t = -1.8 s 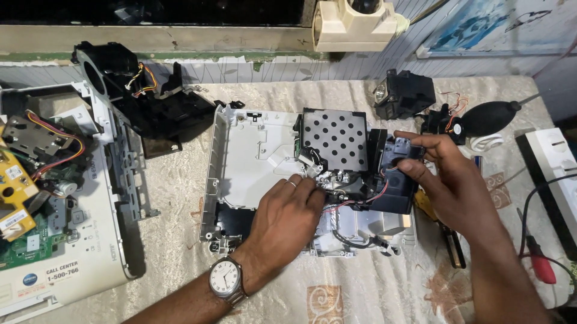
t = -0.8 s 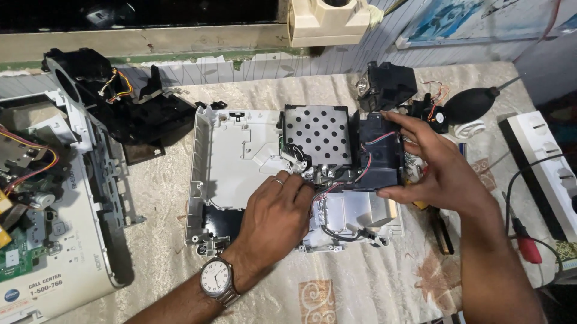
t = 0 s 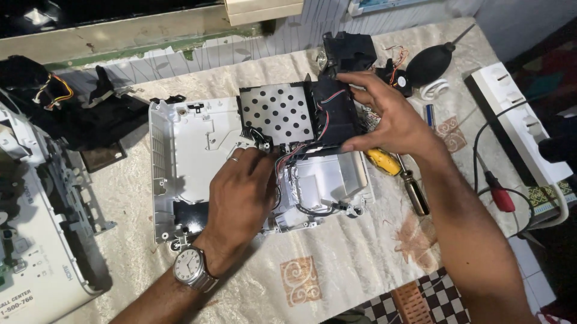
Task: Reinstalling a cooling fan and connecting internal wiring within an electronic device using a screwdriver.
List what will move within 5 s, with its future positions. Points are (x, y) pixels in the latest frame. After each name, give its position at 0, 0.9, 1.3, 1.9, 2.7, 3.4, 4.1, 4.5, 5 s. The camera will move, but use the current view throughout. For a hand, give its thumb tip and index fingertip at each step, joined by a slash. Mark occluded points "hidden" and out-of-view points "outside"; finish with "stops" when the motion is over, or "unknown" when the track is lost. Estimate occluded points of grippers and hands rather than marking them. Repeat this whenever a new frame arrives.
black cooling fan assembly: (335, 112) (337, 120) (341, 119) (339, 121) (338, 122) (335, 122) (330, 123) stops
left hand: (268, 168)/(275, 162) (268, 172)/(268, 174) (260, 187)/(267, 171) (258, 191)/(266, 172) (229, 191)/(246, 190) (260, 202)/(272, 179) (240, 194)/(256, 157) (239, 193)/(264, 161) (254, 197)/(271, 163)
right hand: (343, 151)/(341, 77) (342, 159)/(330, 85) (339, 162)/(331, 85) (336, 159)/(321, 91) (312, 155)/(306, 105) (319, 147)/(313, 117) (387, 114)/(389, 108) (380, 125)/(376, 121) (377, 130)/(377, 123)

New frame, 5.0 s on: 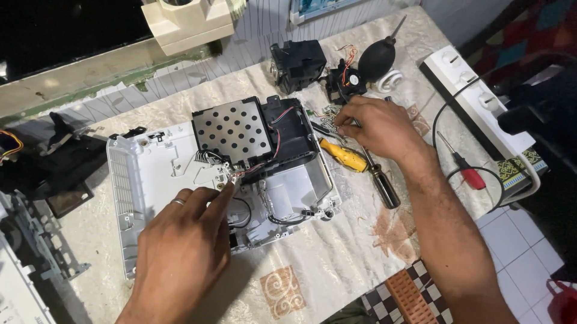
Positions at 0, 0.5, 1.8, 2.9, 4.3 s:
left hand: (219, 218)/(231, 182) (234, 218)/(246, 187) (255, 209)/(260, 190) (273, 219)/(273, 215) (223, 192)/(232, 187)
right hand: (339, 131)/(339, 124) (340, 128)/(340, 129) (342, 135)/(341, 130) (286, 219)/(281, 210) (336, 164)/(346, 150)

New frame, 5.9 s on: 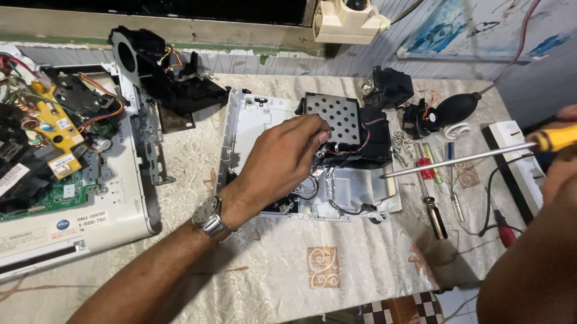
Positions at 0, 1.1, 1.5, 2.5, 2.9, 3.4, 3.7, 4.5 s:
yellow-handled screwdriver: hidden (472, 73) (463, 81) (413, 79) (402, 85) (396, 88) (385, 91) (390, 102)
small silver screw: hidden (327, 139) (333, 152) hidden hidden hidden hidden hidden
left hand: (323, 134)/(323, 139) (324, 140)/(326, 140) (325, 155)/(327, 156) (308, 148)/(308, 154) (306, 149)/(310, 154) (308, 147)/(309, 154) (311, 148)/(310, 155) (324, 147)/(320, 146)

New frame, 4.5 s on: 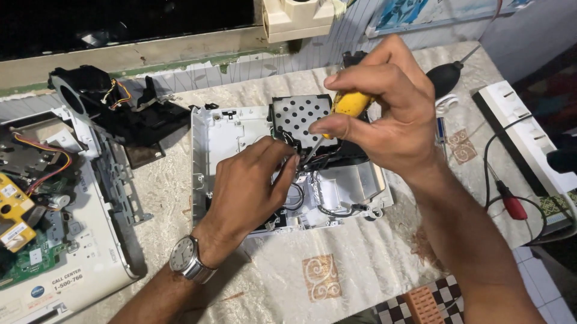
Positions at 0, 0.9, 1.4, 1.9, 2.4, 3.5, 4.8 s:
black cooling fan assembly: (350, 153) (350, 153) (350, 153) (350, 153) (350, 153) (350, 153) (357, 217)
white projector chassis with perforated metal plate: (290, 167) (290, 167) (290, 167) (290, 167) (290, 167) (291, 167) (291, 194)
yellow-handled screwdriver: (347, 108) (332, 124) (323, 127) (331, 118) (347, 111) (391, 145) (434, 149)
left hand: (294, 160)/(291, 158) (296, 160)/(292, 159) (295, 165)/(296, 159) (304, 165)/(309, 148) (289, 155)/(288, 146) (206, 183)/(190, 180) (283, 195)/(281, 164)
right hand: (317, 132)/(330, 82) (340, 127)/(319, 86) (323, 137)/(313, 94) (324, 139)/(319, 92) (316, 118)/(361, 83) (366, 116)/(362, 103) (410, 157)/(407, 144)

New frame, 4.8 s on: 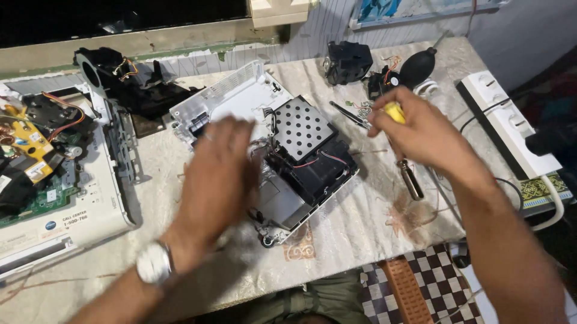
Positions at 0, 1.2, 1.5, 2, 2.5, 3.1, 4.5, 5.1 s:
black cooling fan assembly: (323, 173) (312, 183) (319, 194) (267, 193) (227, 176) (215, 167) (214, 161) (214, 161)
white projector chassis with perforated metal plate: (266, 151) (258, 144) (269, 154) (268, 140) (269, 132) (263, 129) (257, 126) (257, 126)
yellow-handled screwdriver: (395, 113) (305, 57) (312, 56) (376, 60) (342, 80) (345, 88) (449, 63) (459, 58)
left hand: (258, 151)/(256, 122) (277, 242)/(280, 230) (278, 239)/(278, 239) (215, 213)/(228, 194) (191, 166)/(178, 166) (168, 148)/(188, 135) (295, 223)/(303, 210) (283, 218)/(297, 212)
right hand: (373, 120)/(373, 112) (249, 60)/(241, 62) (255, 71)/(258, 69) (317, 67)/(309, 59) (345, 93)/(332, 73) (330, 104)/(335, 85) (472, 43)/(464, 38) (491, 38)/(479, 32)

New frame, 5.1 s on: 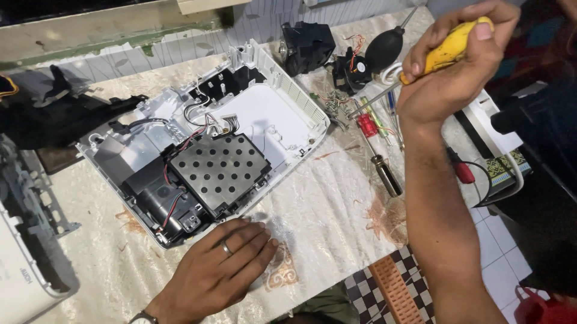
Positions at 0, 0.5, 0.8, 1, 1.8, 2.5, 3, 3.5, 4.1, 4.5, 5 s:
yellow-handled screwdriver: (442, 52) (384, 124) (344, 123) (331, 128) (336, 140) (344, 158) (334, 168) (218, 176) (182, 201) (168, 220) (160, 229)
small silver screw: (350, 115) (285, 198) (243, 229) (233, 238) (255, 231) (254, 234) (250, 234) hidden hidden hidden hidden
left hand: (257, 265)/(273, 248) (258, 248)/(259, 217) (249, 244)/(257, 210) (251, 242)/(260, 212) (254, 238)/(260, 234) (254, 241)/(259, 235) (253, 248)/(254, 232) (169, 217)/(182, 207) (160, 194)/(159, 188) (155, 192)/(158, 186) (121, 185)/(125, 181)
right hand: (481, 29)/(464, 19) (435, 66)/(421, 79) (377, 84)/(357, 94) (371, 94)/(343, 74) (369, 115)/(353, 103) (389, 148)/(364, 129) (382, 166)/(356, 143) (250, 165)/(227, 137) (198, 201)/(193, 170) (180, 222)/(178, 197) (165, 227)/(168, 208)

